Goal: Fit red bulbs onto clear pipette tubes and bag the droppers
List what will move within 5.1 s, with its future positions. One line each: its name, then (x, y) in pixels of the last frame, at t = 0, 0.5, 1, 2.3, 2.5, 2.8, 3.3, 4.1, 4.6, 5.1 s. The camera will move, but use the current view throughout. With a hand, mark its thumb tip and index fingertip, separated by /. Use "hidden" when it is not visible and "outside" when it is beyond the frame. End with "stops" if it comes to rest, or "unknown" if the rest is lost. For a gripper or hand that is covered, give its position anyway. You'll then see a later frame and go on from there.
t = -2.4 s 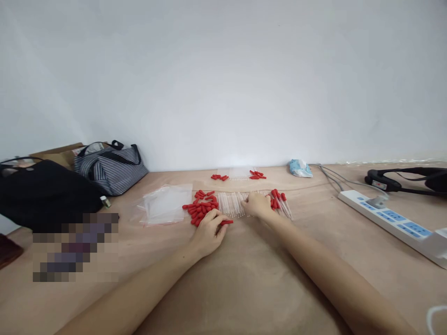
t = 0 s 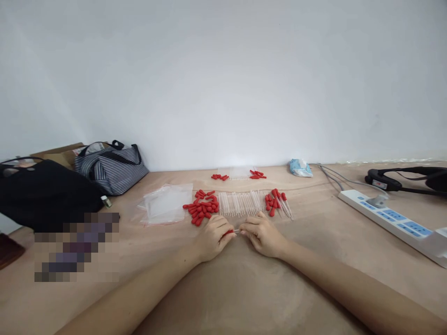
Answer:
red rubber bulb: (230, 232) (280, 189) hidden hidden hidden hidden hidden hidden hidden hidden
clear pipette tube: (239, 232) (287, 199) hidden hidden hidden hidden hidden hidden hidden hidden
red rubber bulb: hidden hidden hidden (245, 224) (245, 224) (247, 221) (246, 225) (245, 230) (246, 228) (253, 204)
clear pipette tube: hidden hidden hidden (231, 196) (233, 224) (234, 220) (235, 224) (235, 230) (235, 230) (238, 214)
left hand: (235, 233)/(234, 237) (227, 227)/(230, 213) (228, 226)/(229, 219) (231, 202)/(228, 202) (227, 221)/(228, 223) (224, 221)/(232, 222) (225, 224)/(235, 223) (229, 231)/(237, 230) (232, 230)/(236, 231) (234, 229)/(233, 224)
right hand: (243, 232)/(240, 236) (284, 194)/(287, 191) (274, 198)/(273, 198) (249, 230)/(246, 223) (245, 230)/(243, 225) (248, 223)/(246, 224) (245, 227)/(239, 227) (242, 234)/(238, 233) (242, 232)/(237, 230) (247, 208)/(247, 206)

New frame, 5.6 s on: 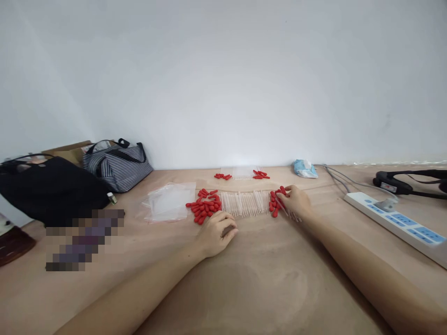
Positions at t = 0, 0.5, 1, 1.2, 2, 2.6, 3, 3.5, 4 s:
red rubber bulb: hidden hidden hidden hidden (264, 200) (244, 226) (246, 226) stops
left hand: (235, 230)/(236, 232) (235, 230)/(236, 234) (235, 230)/(235, 233) (232, 221)/(232, 223) (244, 198)/(240, 196) (224, 224)/(230, 224) (226, 227)/(233, 225) (227, 229)/(235, 228) (230, 228)/(235, 227)
right hand: (279, 194)/(284, 191) (277, 203)/(281, 203) (287, 199)/(291, 197) (279, 203)/(280, 201) (260, 203)/(262, 200) (244, 230)/(239, 228) (245, 230)/(240, 228) (246, 233)/(241, 232) (245, 231)/(243, 230)

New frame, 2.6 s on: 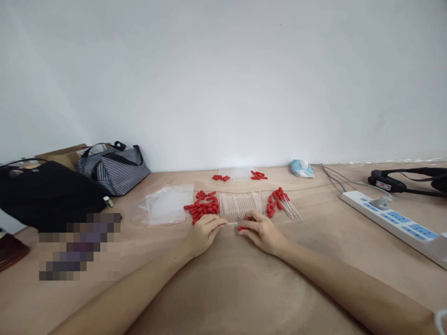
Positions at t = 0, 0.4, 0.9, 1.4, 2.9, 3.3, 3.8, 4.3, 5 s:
red rubber bulb: (242, 228) (244, 228) (245, 232) (245, 230) (247, 229) (244, 230) (251, 210) (285, 189) hidden
clear pipette tube: (230, 223) (231, 227) (233, 231) (233, 230) (234, 229) (234, 230) (236, 218) (290, 203) hidden
left hand: (222, 226)/(228, 226) (224, 229)/(231, 228) (225, 231)/(233, 230) (228, 231)/(233, 229) (232, 231)/(233, 230) (231, 229)/(231, 232) (232, 230)/(232, 217) (228, 229)/(231, 222) (235, 212)/(233, 212)
right hand: (242, 232)/(237, 230) (243, 232)/(238, 230) (244, 235)/(239, 234) (243, 233)/(241, 232) (243, 233)/(242, 228) (240, 233)/(239, 232) (248, 212)/(246, 209) (282, 193)/(282, 191) (271, 222)/(271, 219)

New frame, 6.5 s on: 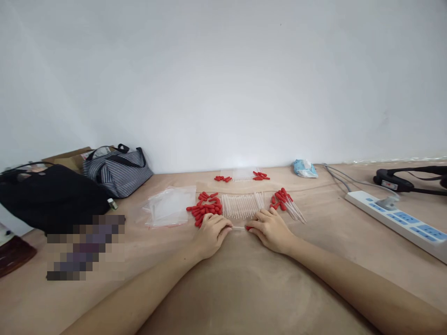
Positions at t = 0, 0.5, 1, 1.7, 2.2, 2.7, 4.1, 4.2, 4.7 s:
red rubber bulb: (249, 227) (249, 228) (249, 231) (250, 233) (250, 228) (263, 188) hidden hidden hidden
clear pipette tube: (237, 228) (238, 228) (238, 231) (238, 232) (239, 229) (260, 207) hidden hidden hidden
red rubber bulb: hidden hidden hidden hidden hidden hidden (270, 196) (263, 201) (253, 229)
left hand: (231, 227)/(233, 231) (232, 228)/(234, 230) (230, 229)/(238, 232) (233, 232)/(236, 236) (235, 230)/(236, 234) (234, 228)/(232, 221) (227, 204)/(224, 200) stops
right hand: (250, 229)/(247, 229) (248, 230)/(249, 231) (246, 235)/(245, 236) (244, 237)/(243, 236) (243, 235)/(243, 231) (261, 196)/(259, 193) (270, 200)/(269, 201) (263, 206)/(262, 205) (249, 235)/(246, 235)

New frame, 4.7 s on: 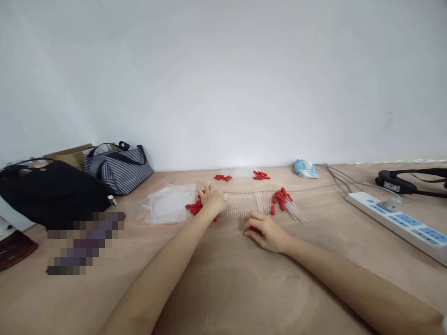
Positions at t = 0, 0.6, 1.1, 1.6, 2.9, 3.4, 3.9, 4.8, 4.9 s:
red rubber bulb: (251, 228) (250, 220) (246, 227) (246, 230) (251, 226) (250, 222) (280, 181) hidden hidden
clear pipette tube: hidden (229, 199) (234, 228) (235, 230) (238, 228) (238, 226) (274, 200) hidden hidden
left hand: (227, 201)/(220, 199) (231, 200)/(229, 203) (230, 229)/(236, 229) (230, 231)/(237, 231) (233, 228)/(233, 231) (233, 226)/(234, 232) (234, 230)/(236, 225) (231, 228)/(230, 230) (227, 225)/(225, 226)
right hand: (248, 234)/(245, 234) (250, 224)/(246, 222) (244, 232)/(241, 229) (244, 234)/(244, 234) (247, 231)/(247, 229) (245, 228)/(246, 225) (277, 183)/(276, 173) (282, 209)/(281, 207) (285, 211)/(281, 209)

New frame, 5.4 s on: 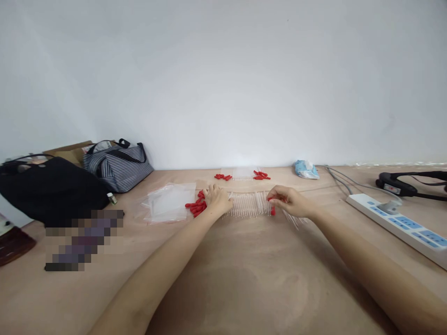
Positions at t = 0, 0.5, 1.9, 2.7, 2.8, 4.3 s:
red rubber bulb: (270, 197) (248, 222) (246, 229) (247, 230) (247, 230) hidden
clear pipette tube: (230, 199) (233, 198) (235, 227) (237, 229) (237, 230) hidden
left hand: (232, 199)/(226, 198) (230, 198)/(227, 200) (223, 224)/(234, 226) (230, 230)/(236, 233) (232, 230)/(237, 233) (236, 218)/(236, 220)
right hand: (271, 202)/(269, 203) (247, 225)/(245, 220) (243, 234)/(240, 233) (243, 234)/(240, 234) (243, 234)/(240, 234) (271, 201)/(279, 207)

